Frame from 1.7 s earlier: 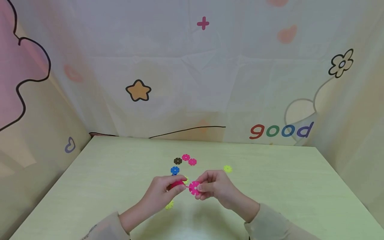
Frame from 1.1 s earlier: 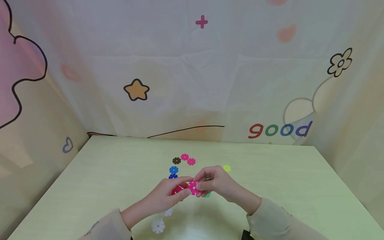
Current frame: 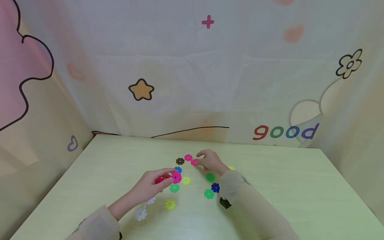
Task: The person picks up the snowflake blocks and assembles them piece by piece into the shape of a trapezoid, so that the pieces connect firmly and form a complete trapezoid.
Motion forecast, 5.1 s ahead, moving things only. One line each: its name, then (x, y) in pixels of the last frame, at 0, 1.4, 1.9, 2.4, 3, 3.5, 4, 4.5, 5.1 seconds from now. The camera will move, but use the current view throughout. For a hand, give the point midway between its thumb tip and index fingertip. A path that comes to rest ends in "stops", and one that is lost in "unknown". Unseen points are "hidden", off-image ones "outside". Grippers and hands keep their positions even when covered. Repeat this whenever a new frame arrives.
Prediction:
pink and white snowflake block chain: (160, 185) (164, 185) (169, 187) (169, 188) (171, 191) (172, 193) (170, 194) (153, 192) (152, 192)
pink snowflake block: (194, 162) (207, 169) (198, 177) (196, 178) (197, 181) (197, 182) (192, 184) (173, 177) (172, 178)
left hand: (179, 172) (182, 172) (187, 174) (188, 174) (190, 175) (193, 178) (191, 179) (176, 172) (174, 173)
right hand: (197, 157) (207, 165) (198, 173) (197, 175) (196, 179) (196, 179) (196, 179) (193, 158) (190, 161)

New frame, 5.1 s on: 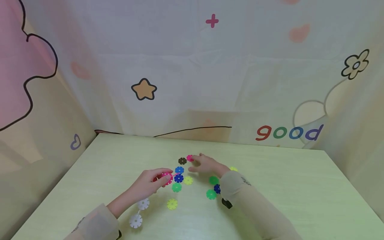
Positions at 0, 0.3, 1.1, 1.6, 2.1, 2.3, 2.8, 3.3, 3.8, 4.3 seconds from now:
pink and white snowflake block chain: (154, 189) (154, 189) (158, 189) (167, 186) (172, 188) (172, 188) (176, 191) (181, 193) (186, 185) (189, 195)
pink snowflake block: (174, 176) (175, 176) (179, 179) (185, 183) (189, 185) (189, 185) (191, 189) (194, 192) (200, 178) (200, 175)
pink snowflake block: (190, 158) (195, 165) (200, 172) (203, 175) (201, 181) (201, 182) (201, 187) (204, 191) (207, 174) (208, 170)
left hand: (176, 171) (176, 171) (180, 175) (186, 181) (188, 182) (188, 183) (189, 187) (193, 189) (203, 177) (208, 173)
right hand: (192, 160) (197, 162) (201, 168) (205, 169) (203, 174) (202, 177) (202, 180) (205, 183) (207, 168) (207, 164)

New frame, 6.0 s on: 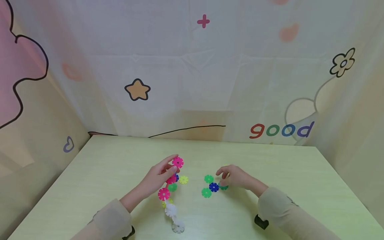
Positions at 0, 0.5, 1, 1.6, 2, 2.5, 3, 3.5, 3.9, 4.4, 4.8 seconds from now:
pink and white snowflake block chain: (166, 195) (165, 194) (166, 194) (173, 194) (177, 195) (180, 196) (182, 195) (185, 196) (186, 197) (189, 199) (204, 197)
pink snowflake block: (178, 162) (177, 162) (176, 162) (180, 162) (183, 163) (184, 162) (185, 161) (185, 162) (186, 163) (187, 164) (186, 173)
dark green snowflake block: (224, 186) (223, 184) (222, 180) (203, 171) (196, 170) (192, 169) (192, 168) (191, 167) (192, 168) (192, 168) (194, 173)
left hand: (181, 159) (180, 159) (180, 158) (185, 158) (187, 158) (188, 159) (190, 159) (189, 160) (189, 161) (191, 162) (194, 166)
right hand: (217, 176) (221, 181) (222, 174) (205, 167) (199, 166) (195, 166) (195, 166) (194, 166) (193, 167) (194, 166) (194, 170)

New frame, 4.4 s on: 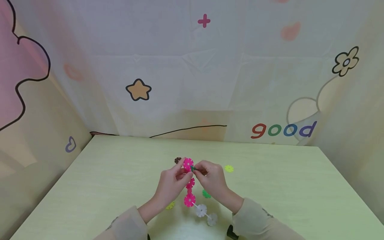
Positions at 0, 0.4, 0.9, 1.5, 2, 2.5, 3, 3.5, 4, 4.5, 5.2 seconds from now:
pink and white snowflake block chain: (190, 199) (205, 197) (205, 201) (187, 205) (183, 204) (185, 204) (193, 203) (197, 203) (199, 202) (200, 205) (203, 208)
pink snowflake block: (188, 164) (187, 173) (185, 179) (171, 178) (167, 178) (168, 176) (176, 174) (179, 175) (181, 176) (183, 178) (184, 182)
dark green snowflake block: (193, 169) (195, 173) (193, 179) (179, 180) (175, 180) (177, 177) (185, 176) (189, 177) (190, 177) (191, 179) (192, 184)
light green snowflake block: (206, 194) (206, 194) (206, 194) (206, 194) (206, 192) (209, 189) (200, 178) (199, 178) (198, 177) (198, 180) (200, 184)
left hand: (192, 162) (195, 166) (197, 171) (183, 169) (179, 169) (180, 168) (187, 166) (190, 166) (191, 166) (193, 168) (196, 174)
right hand: (195, 166) (195, 171) (196, 176) (205, 182) (207, 188) (209, 182) (201, 172) (200, 171) (200, 171) (200, 173) (201, 176)

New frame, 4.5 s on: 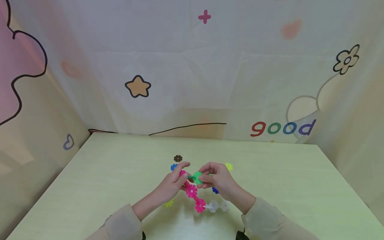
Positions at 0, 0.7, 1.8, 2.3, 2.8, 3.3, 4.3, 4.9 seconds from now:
pink and white snowflake block chain: (199, 203) (202, 206) (193, 208) (193, 208) (194, 208) stops
pink snowflake block: (182, 176) (184, 180) (173, 183) (173, 183) (174, 182) stops
light green snowflake block: (198, 178) (200, 182) (190, 184) stops
light green snowflake block: (208, 176) (208, 176) (208, 176) (210, 177) (209, 177) (204, 183) (202, 185) (201, 184)
left hand: (193, 166) (196, 172) (191, 179) stops
right hand: (200, 171) (201, 174) (209, 171) (211, 173) (210, 172) (205, 177) (202, 181) (201, 181)

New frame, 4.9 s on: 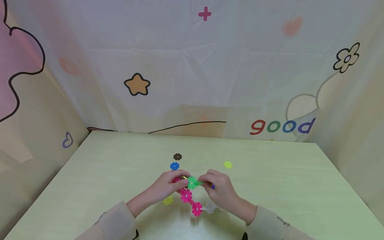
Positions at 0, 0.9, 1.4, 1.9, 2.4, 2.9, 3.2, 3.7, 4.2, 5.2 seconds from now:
pink and white snowflake block chain: (196, 205) (174, 203) (153, 201) (152, 201) (154, 202) (166, 203) (173, 201) (179, 200) (180, 200) (182, 205)
light green snowflake block: (193, 183) (172, 180) (151, 178) (149, 178) (151, 179) (162, 181) (169, 182) (177, 184) (180, 187) (182, 191)
light green snowflake block: (201, 183) (180, 180) (160, 179) (158, 180) (160, 180) (171, 182) (179, 183) (188, 186) (189, 188) (191, 192)
light green snowflake block: hidden hidden (172, 183) (171, 183) (181, 183) (195, 180) (198, 181) (198, 186) (199, 189) (198, 194)
left hand: (193, 176) (178, 174) (159, 172) (157, 172) (159, 173) (170, 175) (178, 177) (185, 182) (186, 184) (191, 187)
right hand: (201, 179) (193, 175) (179, 176) (174, 178) (184, 179) (196, 175) (199, 174) (198, 179) (200, 182) (200, 186)

